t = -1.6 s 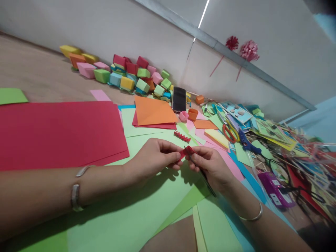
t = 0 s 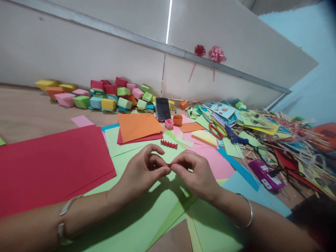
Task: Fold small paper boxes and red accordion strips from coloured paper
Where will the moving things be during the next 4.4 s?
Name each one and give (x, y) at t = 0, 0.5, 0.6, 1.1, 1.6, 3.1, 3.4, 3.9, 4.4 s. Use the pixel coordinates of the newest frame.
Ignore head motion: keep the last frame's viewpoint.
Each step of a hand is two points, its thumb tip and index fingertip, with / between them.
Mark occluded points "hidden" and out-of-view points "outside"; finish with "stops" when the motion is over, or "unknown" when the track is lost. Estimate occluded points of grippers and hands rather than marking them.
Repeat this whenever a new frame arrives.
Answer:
small folded red paper strip: (169, 166) (171, 171) (172, 171) (169, 163) (169, 163) (172, 173) (171, 173) (174, 172) (171, 169)
silver craft knife: hidden hidden hidden (202, 189) (214, 156) stops
left hand: (172, 168)/(164, 157) (172, 174)/(165, 164) (173, 176)/(168, 165) (172, 165)/(160, 161) (175, 167)/(164, 165) (172, 173)/(171, 178) (173, 176)/(173, 175) (172, 176)/(173, 175) (170, 170)/(171, 170)
right hand: (173, 165)/(172, 169) (175, 170)/(178, 174) (176, 170)/(178, 174) (179, 176)/(171, 161) (174, 168)/(167, 157) (173, 175)/(172, 174) (173, 175)/(172, 174) (171, 176)/(168, 171) (174, 170)/(169, 170)

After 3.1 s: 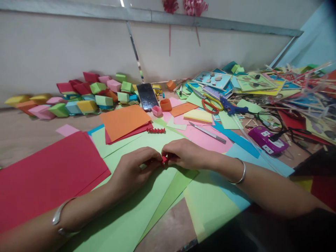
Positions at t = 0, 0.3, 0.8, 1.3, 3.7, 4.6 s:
small folded red paper strip: (164, 160) (164, 160) (167, 159) (162, 157) (158, 152) (153, 149)
left hand: (162, 161)/(162, 165) (164, 163)/(165, 163) (163, 163)/(164, 162) (160, 159)/(161, 158) (160, 153)/(157, 152) (159, 152)/(154, 151)
right hand: (168, 161)/(166, 161) (168, 162)/(166, 160) (165, 163)/(162, 159) (166, 157)/(161, 158) (184, 117)/(185, 116) unknown

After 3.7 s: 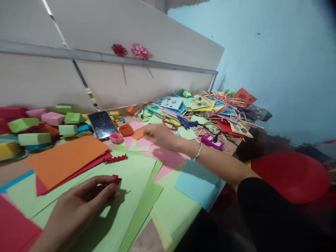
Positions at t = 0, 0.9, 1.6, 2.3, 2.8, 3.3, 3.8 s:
small folded red paper strip: (117, 181) (110, 180) (104, 176) (104, 177) (108, 178) (107, 177) hidden
scissors with red and yellow handles: (169, 121) hidden (142, 173) (141, 174) stops
left hand: (119, 181)/(116, 182) (118, 180)/(112, 181) (111, 181)/(103, 179) (112, 183)/(106, 180) (113, 185)/(110, 180) (113, 185)/(112, 180) (114, 183)/(114, 180)

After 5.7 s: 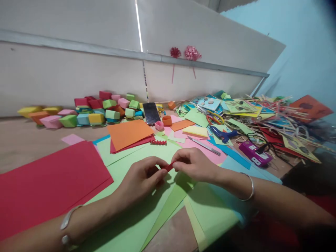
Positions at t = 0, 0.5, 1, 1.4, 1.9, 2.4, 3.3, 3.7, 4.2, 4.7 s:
small folded red paper strip: (168, 168) (169, 165) (169, 161) (169, 162) (172, 163) (170, 160) (166, 159) (166, 157) (161, 163) (162, 164)
blue hot glue gun: (223, 134) (223, 134) (223, 134) (223, 134) (223, 134) (223, 134) (222, 133) (222, 132) (245, 113) (199, 165)
left hand: (167, 169)/(167, 169) (166, 167)/(166, 173) (165, 166)/(164, 172) (166, 166)/(165, 171) (167, 168)/(166, 171) (168, 165)/(166, 167) (166, 164)/(164, 164) (166, 161)/(163, 153) (163, 164)/(157, 167) (164, 165)/(160, 167)
right hand: (174, 164)/(171, 167) (171, 163)/(170, 160) (172, 164)/(175, 163) (173, 163)/(176, 164) (171, 168)/(170, 169) (172, 165)/(170, 166) (225, 129)/(222, 131) (233, 133)/(226, 130) (241, 120)/(230, 124) (193, 181)/(205, 178)

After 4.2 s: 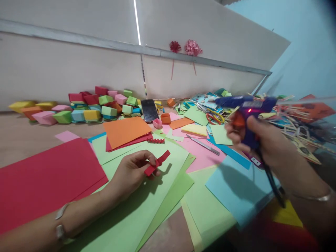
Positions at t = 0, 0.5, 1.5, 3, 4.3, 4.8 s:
small folded red paper strip: (158, 162) (158, 164) (158, 167) (168, 166) (168, 172) (170, 171)
blue hot glue gun: (249, 112) (199, 167) (195, 172) (186, 142) (182, 146) (199, 139)
left hand: (160, 164)/(153, 167) (161, 165)/(156, 167) (160, 167)/(158, 170) (163, 167)/(159, 163) (164, 175)/(162, 181) (165, 174)/(164, 181)
right hand: (243, 119)/(231, 124) (191, 183)/(203, 179) (186, 189)/(200, 185) (169, 169)/(171, 161) (170, 171)/(173, 166) (181, 149)/(186, 150)

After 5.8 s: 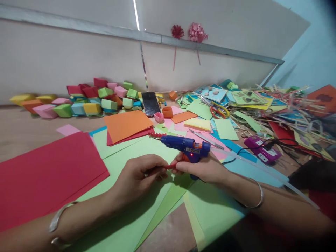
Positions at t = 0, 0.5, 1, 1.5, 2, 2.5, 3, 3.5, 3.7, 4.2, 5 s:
small folded red paper strip: (171, 167) (172, 171) (165, 164) (156, 148) (158, 149) (158, 151) (153, 150) (154, 147) (155, 148) (156, 150) (173, 172)
blue hot glue gun: (187, 147) (184, 147) (189, 141) (186, 163) (182, 169) (182, 172) (184, 171) (191, 161) (187, 168) (186, 171) (191, 155)
left hand: (164, 168)/(169, 173) (162, 170)/(170, 172) (163, 164)/(162, 166) (159, 152)/(149, 154) (162, 155)/(162, 150) (160, 158)/(156, 159) (156, 158)/(155, 156) (158, 154)/(152, 153) (157, 155)/(154, 151) (156, 154)/(157, 161) (173, 172)/(169, 173)
right hand: (174, 167)/(173, 167) (170, 170)/(175, 168) (174, 160)/(180, 161) (189, 151)/(190, 159) (188, 152)/(189, 159) (190, 151)/(190, 158) (194, 149)/(192, 156) (199, 145)/(196, 151) (195, 148)/(193, 154) (193, 150)/(191, 156) (172, 193)/(179, 163)

